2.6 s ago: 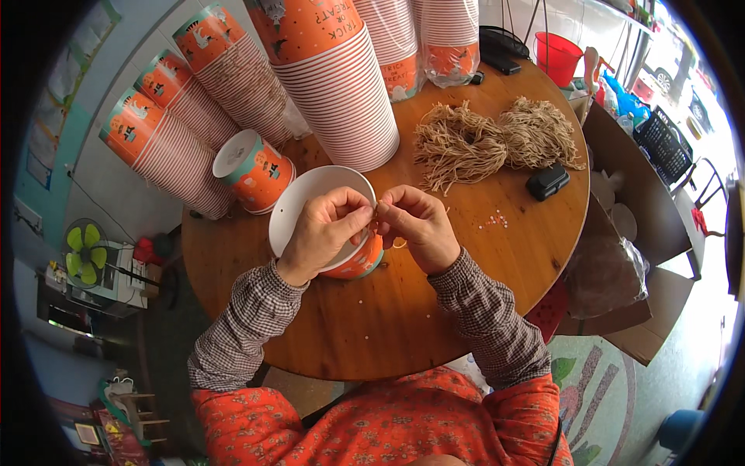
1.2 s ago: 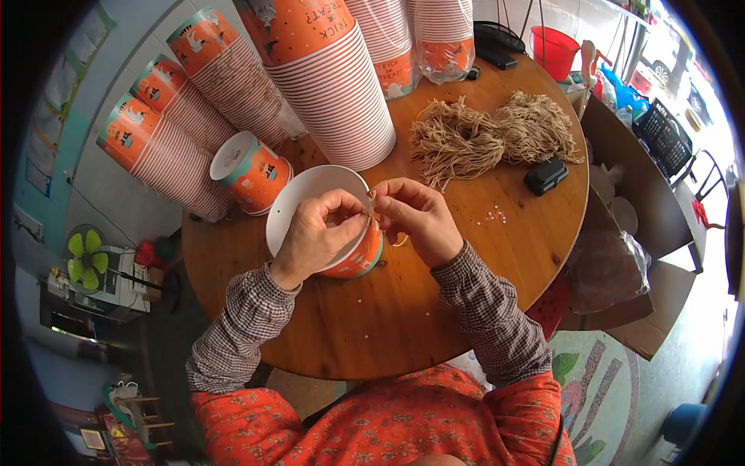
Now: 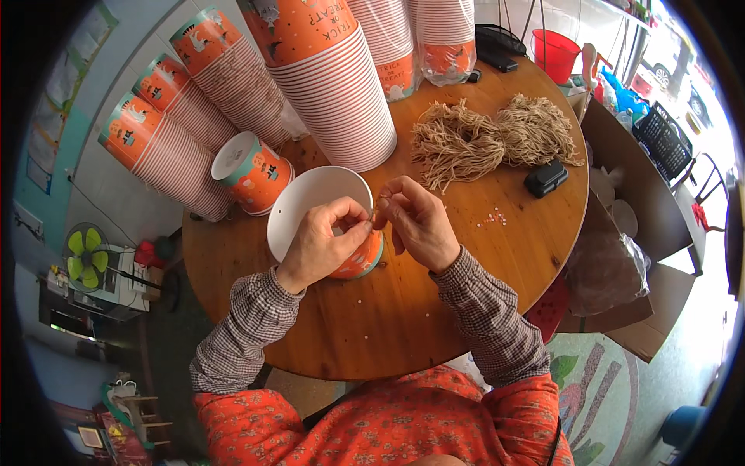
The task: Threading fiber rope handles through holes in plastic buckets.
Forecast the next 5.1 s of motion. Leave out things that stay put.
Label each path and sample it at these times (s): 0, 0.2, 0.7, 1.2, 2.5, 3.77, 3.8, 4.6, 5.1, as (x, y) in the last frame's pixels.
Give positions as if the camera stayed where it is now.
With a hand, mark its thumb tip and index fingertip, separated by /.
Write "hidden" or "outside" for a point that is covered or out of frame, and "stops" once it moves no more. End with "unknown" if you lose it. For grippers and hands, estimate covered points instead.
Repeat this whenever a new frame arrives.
orange Halloween bucket with white interior: (325, 221) (325, 221) (325, 221) (329, 234) (328, 250) stops
thin tan fiber rope strand: (376, 217) (380, 213) (389, 223) (411, 238) (334, 225) (348, 238) (350, 239) (352, 260) (379, 260)
left hand: (370, 221)/(365, 221) (373, 215)/(373, 219) (373, 222)/(367, 220) (358, 262)/(353, 262) (260, 243)/(257, 224) (385, 304)/(376, 299) (385, 306)/(378, 300) (383, 291)/(374, 292) (375, 263)/(363, 258)
right hand: (381, 202)/(382, 201) (381, 207)/(382, 204) (387, 201)/(386, 194) (414, 210)/(409, 183) (427, 169)/(422, 164) (422, 272)/(417, 258) (415, 285)/(411, 268) (396, 302)/(395, 296) (390, 262)/(393, 255)

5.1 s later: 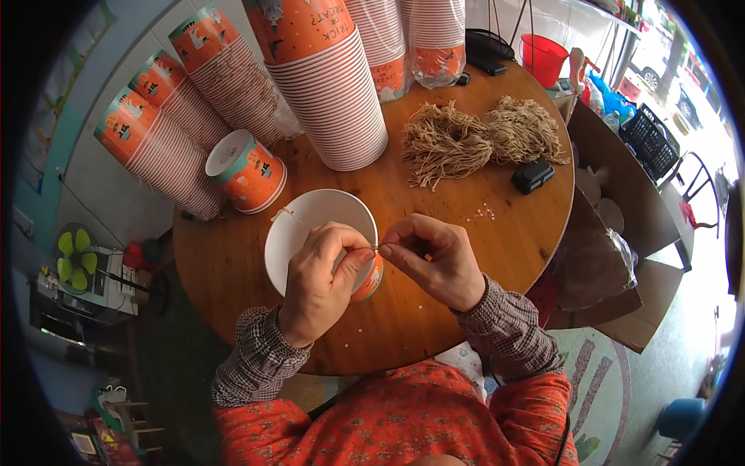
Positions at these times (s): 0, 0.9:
orange Halloween bucket with white interior: (322, 245) (326, 216)
thin tan fiber rope strand: (375, 248) (336, 196)
left hand: (371, 251)/(360, 246) (301, 224)/(295, 210)
right hand: (386, 250)/(388, 244) (350, 200)/(352, 193)

